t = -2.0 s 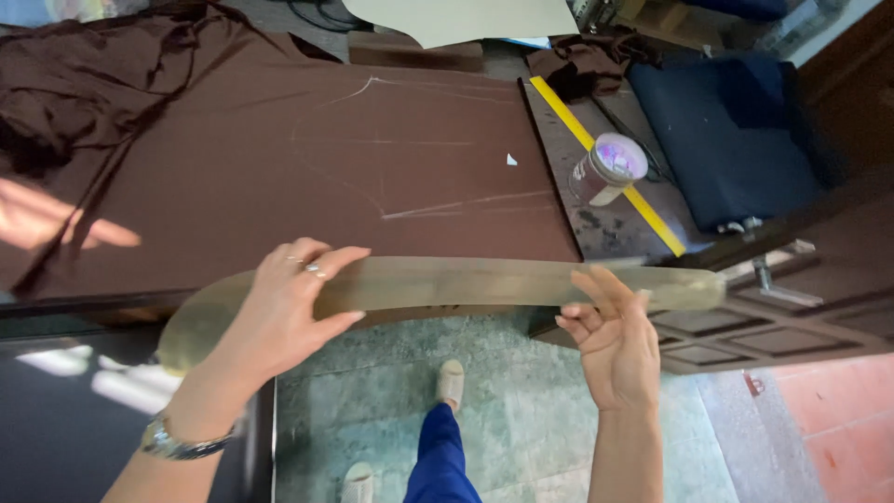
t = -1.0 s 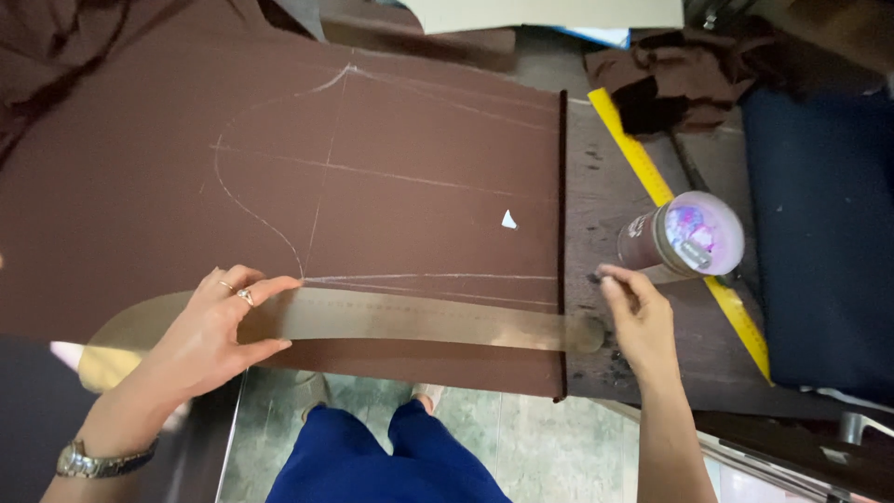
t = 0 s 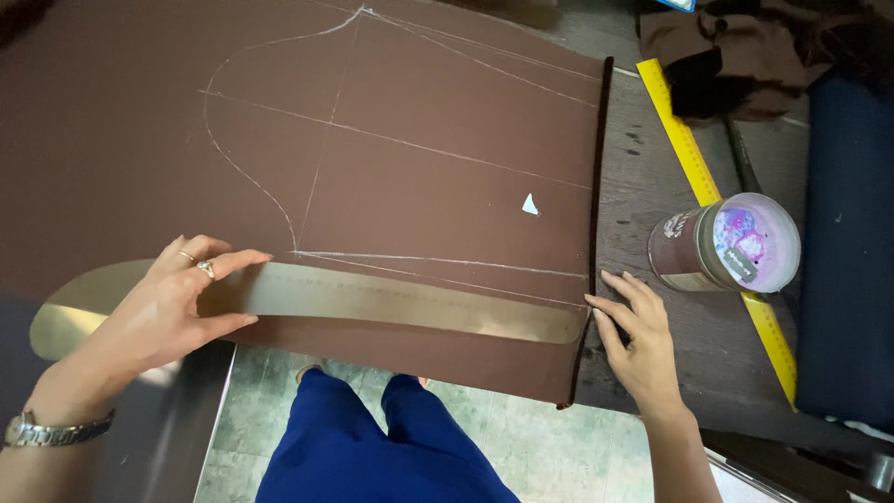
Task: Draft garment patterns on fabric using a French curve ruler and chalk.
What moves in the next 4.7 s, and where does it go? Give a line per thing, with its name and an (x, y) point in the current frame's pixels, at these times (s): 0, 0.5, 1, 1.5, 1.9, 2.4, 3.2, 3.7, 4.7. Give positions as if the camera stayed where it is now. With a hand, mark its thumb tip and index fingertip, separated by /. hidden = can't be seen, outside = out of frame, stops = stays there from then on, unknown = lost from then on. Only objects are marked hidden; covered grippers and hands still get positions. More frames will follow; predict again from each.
translucent French curve ruler: (316, 293) (336, 291) (357, 291) (373, 287) (373, 284) (356, 281) (359, 282) (365, 284) (382, 289)
left hand: (251, 321)/(268, 261) (274, 319)/(289, 258) (301, 318)/(318, 259) (327, 314)/(342, 259) (332, 310)/(342, 244) (248, 321)/(220, 253) (270, 311)/(265, 252) (277, 312)/(273, 251) (277, 308)/(273, 253)
right hand: (596, 314)/(587, 299) (588, 322)/(591, 298) (589, 319)/(590, 298) (583, 318)/(587, 297) (584, 322)/(590, 299) (585, 323)/(591, 296) (584, 322)/(591, 297) (589, 320)/(594, 297) (607, 330)/(612, 305)

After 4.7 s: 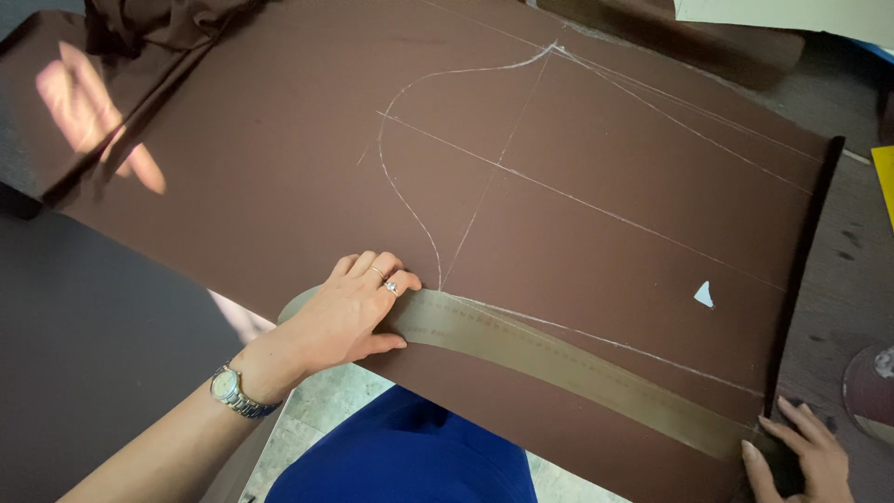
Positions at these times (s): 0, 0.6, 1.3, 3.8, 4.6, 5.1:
translucent French curve ruler: (500, 340) (498, 342) (495, 337) (457, 337) (461, 342) (478, 344)
left hand: (404, 344)/(413, 291) (403, 340)/(415, 291) (403, 345)/(416, 290) (278, 297)/(281, 273) (279, 274)/(298, 266) (303, 285)/(318, 272)
right hand: (747, 447)/(759, 419) (748, 447)/(761, 419) (760, 442)/(767, 419) (783, 446)/(768, 423) stops

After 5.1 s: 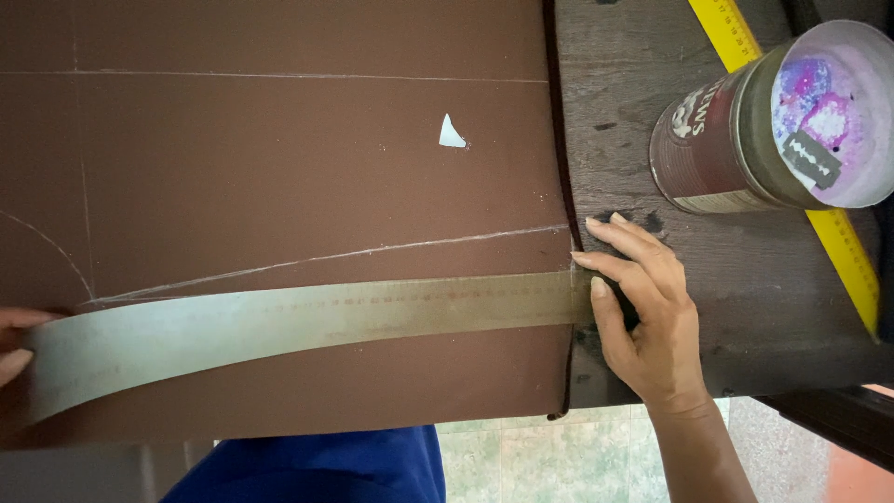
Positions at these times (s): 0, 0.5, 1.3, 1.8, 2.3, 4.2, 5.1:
translucent French curve ruler: (254, 324) (254, 322) (257, 320) (257, 320) (256, 323) (301, 309) (288, 314)
right hand: (602, 277)/(578, 260) (598, 279)/(578, 261) (593, 281)/(579, 263) (589, 284)/(581, 266) (586, 285)/(581, 268) (633, 269)/(628, 248) (620, 274)/(619, 257)

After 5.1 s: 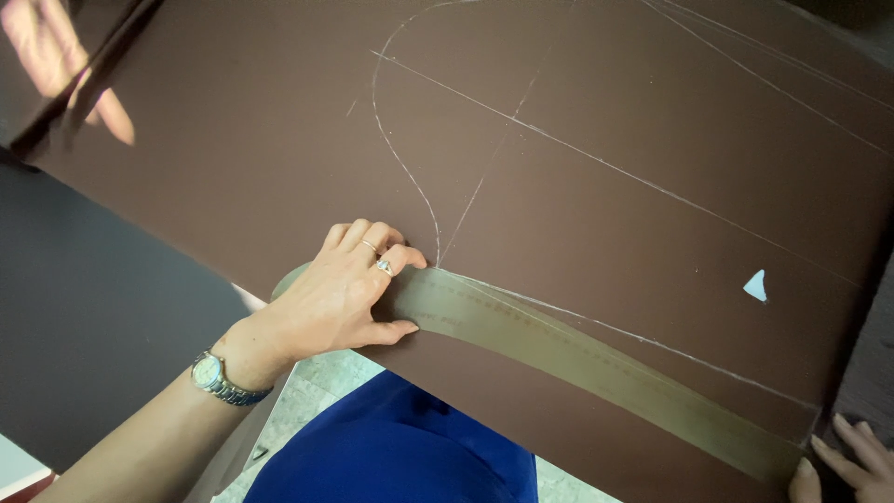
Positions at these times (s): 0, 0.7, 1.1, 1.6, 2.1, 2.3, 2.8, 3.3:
left hand: (411, 333)/(420, 265) (476, 409)/(493, 331) (477, 389)/(496, 330) (480, 373)/(500, 328) (472, 367)/(504, 325) (475, 366)/(505, 325) (411, 317)/(402, 267) (352, 297)/(327, 249)

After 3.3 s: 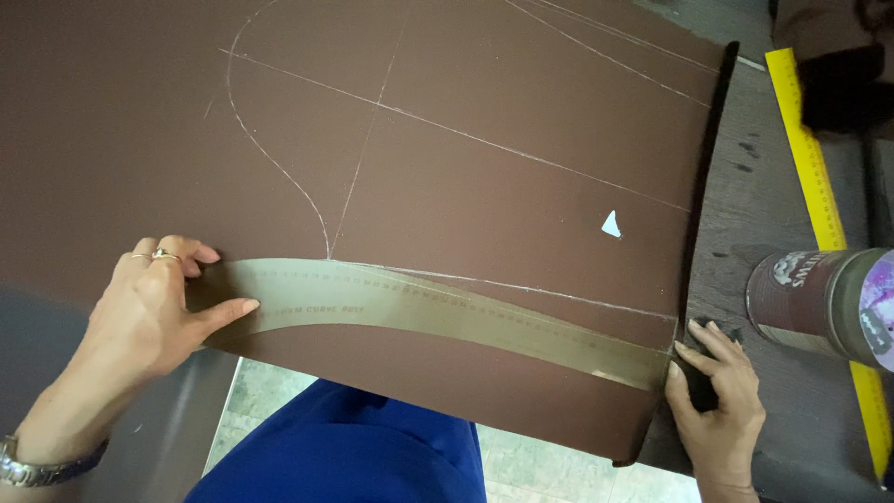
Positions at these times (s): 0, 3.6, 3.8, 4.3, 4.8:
translucent French curve ruler: (409, 302) (456, 316) (456, 317) (455, 317) (436, 313)
right hand: (677, 365)/(677, 345) (698, 369)/(676, 350) (699, 370)/(677, 351) (690, 369)/(677, 352) (681, 366)/(678, 354)

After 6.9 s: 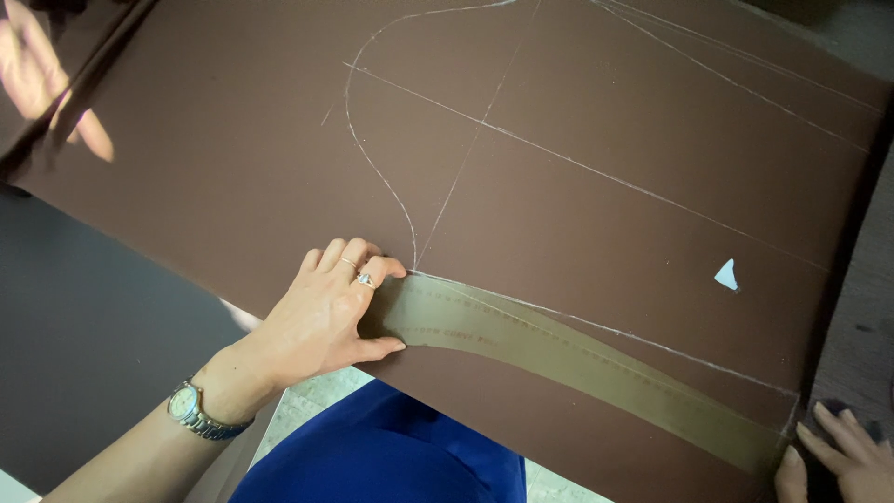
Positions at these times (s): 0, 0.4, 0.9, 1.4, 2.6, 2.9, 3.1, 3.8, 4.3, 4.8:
translucent French curve ruler: (538, 340) (536, 339) (537, 337) (537, 336) (544, 342) (548, 346) (549, 343) (558, 348) stops
left hand: (399, 349)/(399, 274) (400, 349)/(398, 275) (400, 347)/(409, 282) (409, 349)/(419, 294) (457, 365)/(488, 307) (452, 356)/(488, 307) (454, 357)/(486, 306) (463, 341)/(483, 305) stops
right hand: (790, 447)/(795, 423) (788, 450)/(794, 421) (790, 451)/(794, 424) (787, 448)/(796, 421) (800, 451)/(796, 429) (803, 450)/(800, 432) (800, 448)/(802, 436) stops

